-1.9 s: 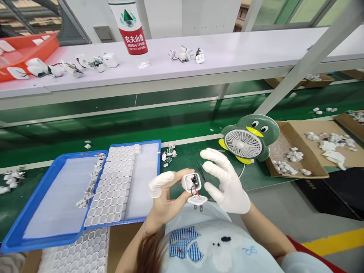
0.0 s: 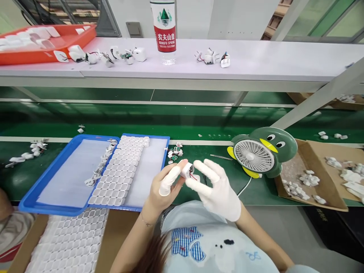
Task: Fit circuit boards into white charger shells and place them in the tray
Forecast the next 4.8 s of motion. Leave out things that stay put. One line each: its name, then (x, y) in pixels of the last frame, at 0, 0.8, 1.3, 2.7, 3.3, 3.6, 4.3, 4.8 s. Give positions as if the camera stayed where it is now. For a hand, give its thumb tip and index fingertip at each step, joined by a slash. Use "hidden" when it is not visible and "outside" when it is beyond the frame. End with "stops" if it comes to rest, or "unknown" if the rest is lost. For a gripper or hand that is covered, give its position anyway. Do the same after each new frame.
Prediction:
white charger with wired plug cap: (188, 171) (77, 195) (82, 199) (89, 185) stops
white charger shell: (146, 143) (146, 143) (146, 143) (145, 144) (151, 174) (161, 174) (169, 178) (168, 175)
green circuit board with plug cap: hidden hidden hidden (176, 152) (190, 152) (190, 164) (187, 174) (174, 172)
left hand: (183, 177)/(186, 162) (85, 188)/(82, 187) (83, 194)/(82, 194) (150, 145)/(150, 146) (155, 176)/(154, 166) (165, 179)/(164, 165) (170, 185)/(168, 165) (168, 183)/(167, 163)
right hand: (202, 182)/(188, 178) (199, 183)/(202, 164) unknown

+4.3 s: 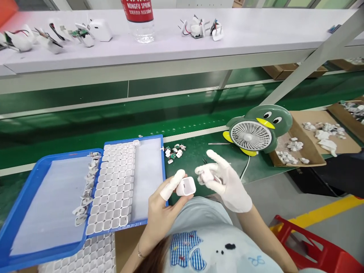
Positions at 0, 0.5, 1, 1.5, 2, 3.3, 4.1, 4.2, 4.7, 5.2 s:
white charger shell: (185, 187) (184, 183) (180, 187) (182, 190) (179, 193) (163, 194) (169, 198) (170, 195) (126, 180) (73, 236)
green circuit board with plug cap: (206, 177) (193, 174) (181, 184) (187, 191) (184, 194) (156, 198) (165, 201) (167, 198) (115, 183) (66, 239)
left hand: (189, 194)/(182, 172) (185, 192)/(181, 171) (182, 194)/(180, 176) (183, 195)/(183, 178) (180, 200)/(179, 184) (176, 195)/(158, 174) (179, 198)/(166, 183) (177, 194)/(165, 179) (132, 170)/(136, 169) unknown
right hand: (204, 179)/(205, 156) (203, 183)/(197, 165) (198, 185)/(178, 179) (203, 192)/(181, 182) (197, 197)/(200, 164) (189, 187)/(179, 176) (177, 192)/(171, 165) (182, 185)/(176, 158) (208, 171)/(206, 166) (206, 167)/(204, 166)

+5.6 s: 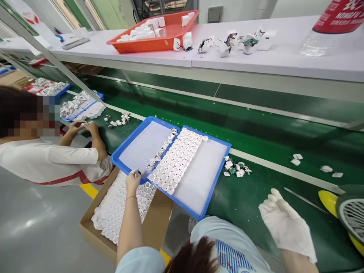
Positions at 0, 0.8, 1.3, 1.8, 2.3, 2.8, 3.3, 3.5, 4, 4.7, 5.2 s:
white charger shell: (136, 174) (145, 170) (151, 167) stops
green circuit board with plug cap: (137, 174) (145, 169) (151, 167) stops
white charger shell: (205, 138) (205, 138) (205, 138) (205, 138) (205, 138) (219, 136) (276, 187) (317, 223) (353, 265) outside outside
green circuit board with plug cap: (331, 171) (331, 171) (309, 147) (314, 155) (321, 166) (333, 184) outside hidden hidden outside hidden
green circuit board with plug cap: (296, 159) (296, 159) (296, 159) (259, 138) (261, 176) (257, 186) stops
right hand: (276, 201)/(275, 191) (285, 181)/(279, 173) (300, 152)/(306, 150) (249, 139)/(249, 137) (253, 182)/(253, 173) (301, 186)/(298, 176) outside outside outside outside outside

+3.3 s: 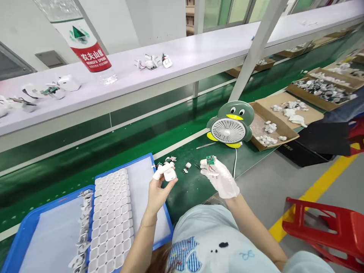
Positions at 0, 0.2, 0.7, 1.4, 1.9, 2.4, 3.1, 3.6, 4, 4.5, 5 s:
white charger shell: (169, 174) (182, 181) (196, 189) (199, 174) (200, 179) (205, 180) (204, 185) (190, 180) (163, 202) outside outside
green circuit board with plug cap: (210, 162) (213, 163) (222, 173) (214, 157) (212, 168) (210, 174) (207, 182) (190, 180) (157, 201) outside outside
left hand: (176, 178)/(169, 167) (191, 186)/(183, 171) (203, 191)/(195, 179) (203, 177)/(193, 162) (204, 184)/(198, 170) (205, 187)/(205, 171) (207, 190)/(201, 184) (186, 172)/(192, 176) (161, 196)/(157, 199) outside outside
right hand: (213, 160)/(207, 162) (210, 161)/(212, 166) (218, 169)/(209, 167) (215, 163)/(210, 154) (217, 172)/(204, 167) (218, 179)/(201, 166) (219, 197)/(208, 169) (195, 193)/(186, 177) (198, 200)/(190, 191) (203, 187)/(197, 180) (202, 188)/(198, 183)

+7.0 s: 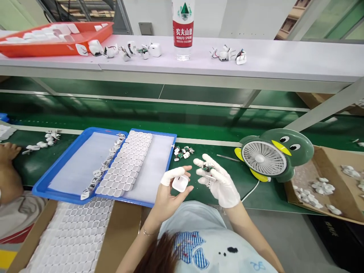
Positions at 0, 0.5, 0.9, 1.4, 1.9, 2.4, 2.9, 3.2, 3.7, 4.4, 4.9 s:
green circuit board with plug cap: (208, 171) (210, 169) (215, 166) (214, 171) (210, 175) (210, 173) (214, 182) (215, 182) (213, 184) (210, 186) (214, 188)
white charger shell: (180, 183) (188, 173) (198, 168) (195, 171) (190, 172) (193, 176) (201, 184) (195, 177) (199, 182) (201, 186) (203, 188)
left hand: (190, 187)/(184, 172) (192, 173)/(188, 165) (200, 169)/(198, 160) (199, 171)/(196, 163) (194, 173)/(191, 165) (197, 182)/(192, 167) (201, 191)/(201, 174) (199, 183)/(198, 168) (204, 188)/(201, 173) (202, 190)/(205, 173) (205, 192)/(208, 175)
right hand: (210, 170)/(204, 156) (212, 169)/(210, 159) (215, 170)/(214, 162) (218, 175)/(211, 162) (210, 176)/(207, 168) (213, 174)/(208, 166) (218, 187)/(217, 176) (218, 189)/(218, 176) (220, 187)/(213, 175) (218, 191)/(212, 177) (218, 195)/(208, 178)

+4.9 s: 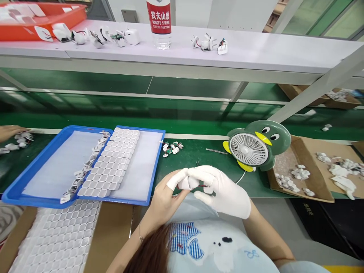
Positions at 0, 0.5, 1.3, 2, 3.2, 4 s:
green circuit board with plug cap: (193, 182) (203, 178) (196, 179) (189, 182) (177, 169) (135, 178)
white charger shell: (184, 183) (177, 178) (178, 182) (180, 183) (179, 173) (137, 181)
left hand: (186, 186)/(188, 169) (179, 182)/(175, 170) (182, 186)/(177, 172) (183, 187)/(183, 175) (178, 164)/(181, 167) (132, 175)/(141, 176)
right hand: (198, 188)/(185, 172) (199, 187)/(200, 158) (200, 183)/(198, 159) (194, 186)/(186, 165) (181, 182)/(182, 159) (188, 188)/(187, 182)

